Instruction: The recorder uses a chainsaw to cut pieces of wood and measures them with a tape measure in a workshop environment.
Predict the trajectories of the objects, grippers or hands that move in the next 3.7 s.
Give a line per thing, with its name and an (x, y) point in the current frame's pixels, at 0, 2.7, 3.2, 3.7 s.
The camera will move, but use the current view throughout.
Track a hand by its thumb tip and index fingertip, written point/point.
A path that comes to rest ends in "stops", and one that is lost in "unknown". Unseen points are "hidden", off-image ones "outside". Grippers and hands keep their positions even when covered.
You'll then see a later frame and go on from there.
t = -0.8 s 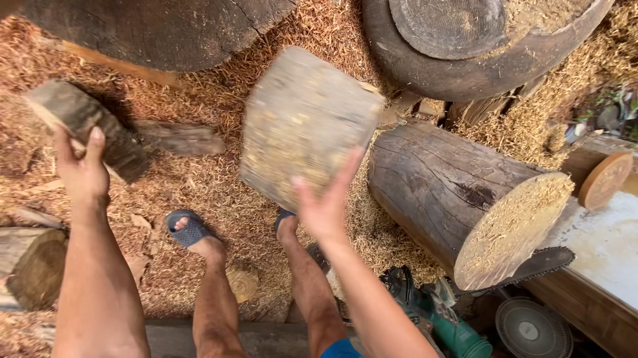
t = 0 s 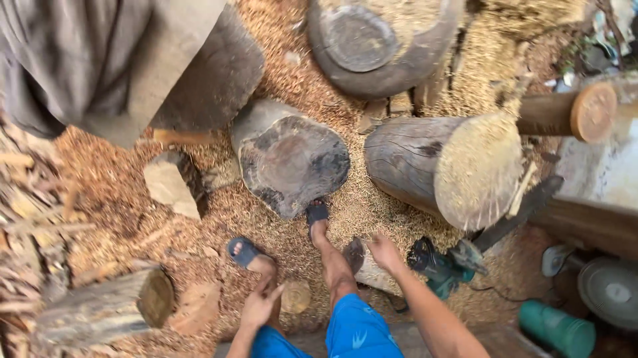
right hand: (367, 241)/(373, 236) outside outside outside

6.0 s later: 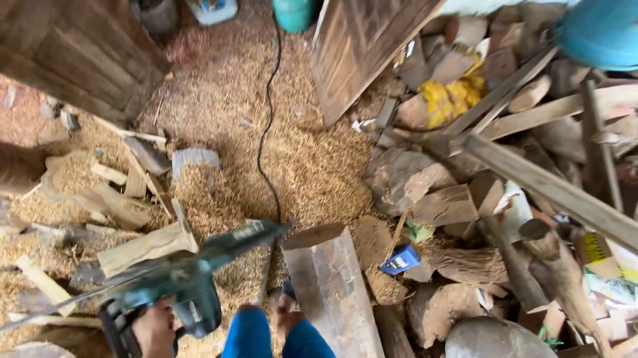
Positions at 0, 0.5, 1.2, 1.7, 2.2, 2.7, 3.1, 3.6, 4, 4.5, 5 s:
teal electric chainsaw: (174, 281) (153, 168) (232, 68) outside outside outside outside outside outside outside outside
left hand: (172, 296)/(170, 304) (128, 208)/(126, 214) (224, 97)/(229, 100) outside outside outside outside outside outside outside outside

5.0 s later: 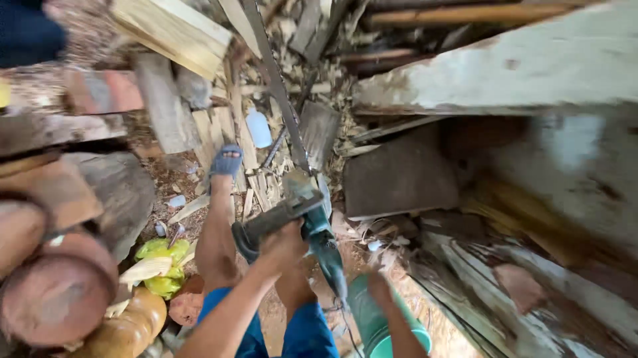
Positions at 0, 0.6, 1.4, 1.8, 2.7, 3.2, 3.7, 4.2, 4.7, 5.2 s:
teal electric chainsaw: (307, 217) (282, 192) (331, 136) (313, 148) stops
grey weathered half log: (318, 134) (318, 134) (372, 194) (314, 205) outside outside outside outside outside outside
left hand: (303, 241)/(302, 222) (291, 215)/(285, 206) (339, 153)/(333, 149) (284, 187)/(304, 198) outside outside outside outside outside outside
right hand: (371, 281)/(370, 272) (318, 124)/(342, 97) (359, 230)/(389, 216) (317, 248)/(325, 231) outside outside outside outside outside outside

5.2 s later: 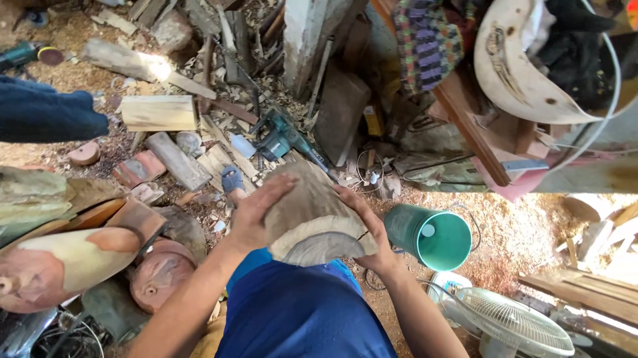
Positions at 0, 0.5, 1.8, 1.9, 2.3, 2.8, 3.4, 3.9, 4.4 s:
grey weathered half log: (314, 217) (322, 218) (337, 194) (335, 188) (329, 191) (300, 204) (289, 200) (258, 177) (249, 167)
left hand: (298, 227)/(292, 185) (302, 220)/(300, 188) (315, 187)/(332, 177) (338, 173)/(342, 150) (315, 195)/(321, 203) (284, 234)/(293, 191) (270, 181)/(277, 187) (230, 157)/(237, 161) (188, 157)/(178, 166)
right hand: (331, 247)/(342, 198) (337, 244)/(355, 202) (351, 232)/(371, 197) (358, 224)/(371, 200) (359, 229)/(367, 210) (370, 168)/(330, 172) (313, 221)/(317, 189) (274, 179)/(290, 169) (248, 158)/(264, 156)

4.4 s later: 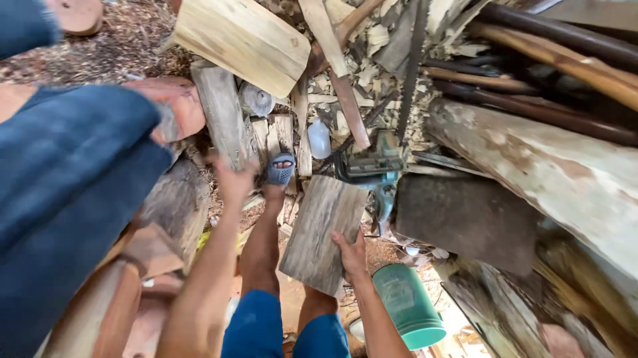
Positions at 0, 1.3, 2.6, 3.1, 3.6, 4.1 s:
grey weathered half log: (324, 234) (345, 137) (334, 152) (285, 61) (283, 66) (290, 94)
pale yellow split wood block: (242, 42) hidden (253, 35) (234, 12) (237, 15) (283, 25)
right hand: (333, 233)/(346, 219) (350, 150)/(372, 142) (347, 166)/(364, 145) (302, 95)/(322, 50) (298, 93)/(320, 60) (288, 122)/(323, 96)

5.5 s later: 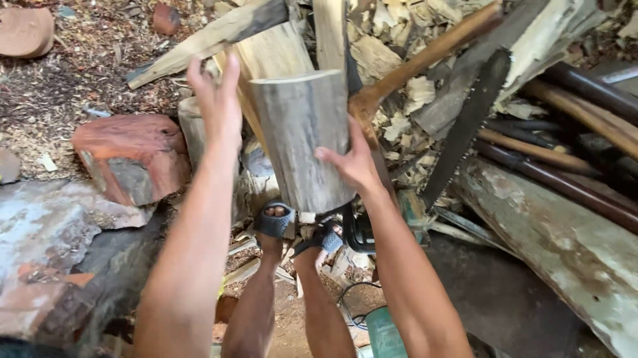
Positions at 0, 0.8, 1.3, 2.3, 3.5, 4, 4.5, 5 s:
teal electric chainsaw: (404, 221) (404, 221) (401, 271) (370, 269) (353, 234) (358, 237) (353, 239) (359, 244)
grey weathered half log: (304, 141) (327, 139) stops
left hand: (251, 69)/(212, 62) (336, 221)/(325, 208) (423, 328)/(393, 288) (411, 299)/(368, 266) (381, 249)/(349, 269) (375, 249)/(340, 268) (374, 250)/(341, 269) (370, 250)/(330, 255)
right hand: (314, 152)/(348, 111) (385, 270)/(386, 264) (384, 258)/(378, 253) (362, 318)/(375, 294) (369, 296)/(369, 281) (374, 306)/(372, 287) (375, 311)/(374, 286) (378, 315)/(378, 289)

